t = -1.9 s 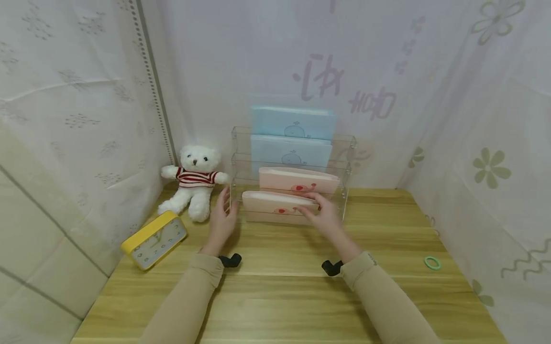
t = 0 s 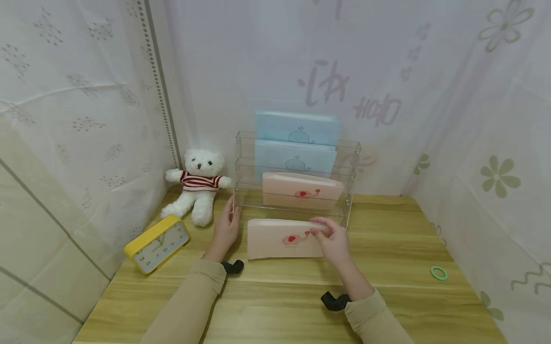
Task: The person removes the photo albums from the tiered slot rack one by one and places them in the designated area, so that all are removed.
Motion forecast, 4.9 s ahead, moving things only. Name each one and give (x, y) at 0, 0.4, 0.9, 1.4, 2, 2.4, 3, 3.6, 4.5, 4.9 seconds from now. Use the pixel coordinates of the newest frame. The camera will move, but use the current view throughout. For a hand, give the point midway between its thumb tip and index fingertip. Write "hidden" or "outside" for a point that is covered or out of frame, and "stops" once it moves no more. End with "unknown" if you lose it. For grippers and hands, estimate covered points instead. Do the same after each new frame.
pink elephant photo album: (286, 240) (286, 242) (291, 247) (291, 260) (293, 276) stops
right hand: (304, 226) (303, 227) (305, 234) (303, 246) (301, 259) (301, 259) (301, 260) (301, 261) (331, 193) (320, 179)

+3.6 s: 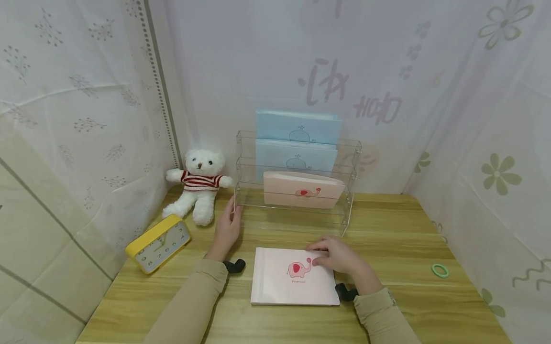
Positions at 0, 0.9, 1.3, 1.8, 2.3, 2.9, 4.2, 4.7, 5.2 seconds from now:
pink elephant photo album: (294, 275) (295, 276) (295, 276) (295, 276) (295, 276) (295, 276) (295, 276) (293, 282) (293, 296)
pink elephant photo album: (302, 190) (302, 190) (302, 190) (301, 190) (301, 190) (302, 181) (295, 227) (292, 231) (291, 241)
right hand: (303, 260) (332, 192) (321, 178) (309, 180) (307, 181) (317, 175) (303, 219) (304, 221) (302, 226)

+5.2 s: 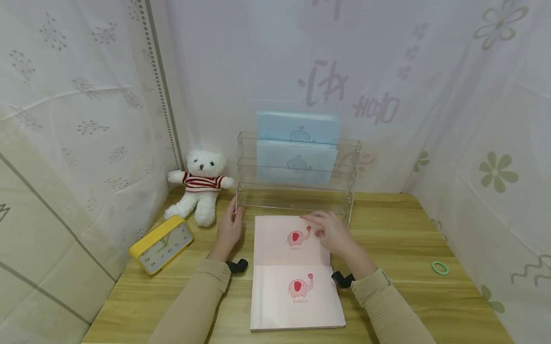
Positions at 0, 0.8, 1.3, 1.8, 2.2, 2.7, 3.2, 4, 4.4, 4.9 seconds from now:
pink elephant photo album: (295, 294) (296, 311) stops
pink elephant photo album: (293, 241) (292, 252) stops
right hand: (304, 225) (304, 237) (304, 241) (306, 244) (308, 244) (309, 245) (311, 242) (325, 169) (326, 152) (318, 147)

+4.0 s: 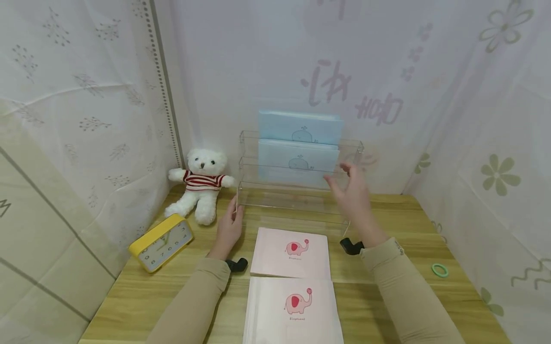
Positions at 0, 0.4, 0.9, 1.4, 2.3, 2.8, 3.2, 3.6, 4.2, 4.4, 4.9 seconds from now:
blue whale photo album: (298, 162) (298, 162) (298, 163) (298, 162) (302, 152) (329, 146) (355, 173) (377, 183) (405, 188) (401, 193) (377, 202)
right hand: (327, 170) (327, 154) (320, 148) (311, 149) (321, 144) (360, 149) (393, 183) (410, 201) (434, 207) (426, 210) (398, 212)

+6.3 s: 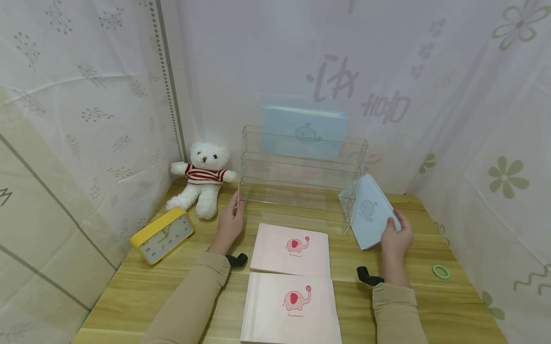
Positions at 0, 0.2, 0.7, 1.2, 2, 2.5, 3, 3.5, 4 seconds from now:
right hand: (390, 214) (391, 215) (389, 220) (386, 222) (381, 227) (380, 227) (383, 218) (360, 144) (322, 112)

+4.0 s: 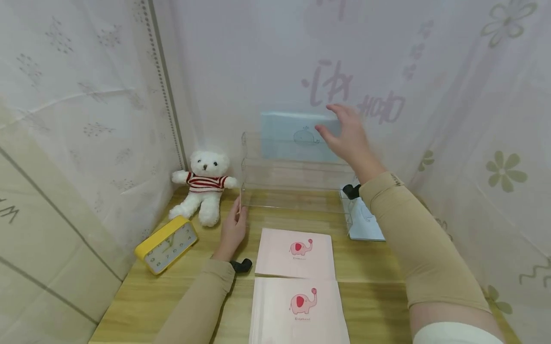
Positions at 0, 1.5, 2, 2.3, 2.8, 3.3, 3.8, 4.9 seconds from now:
blue whale photo album: (301, 137) (319, 126) (344, 189) (360, 217) (379, 243) (377, 251) (381, 257) (382, 265)
right hand: (318, 115) (342, 115) (365, 181) (383, 211) (400, 234) (392, 236) (389, 238) (383, 246)

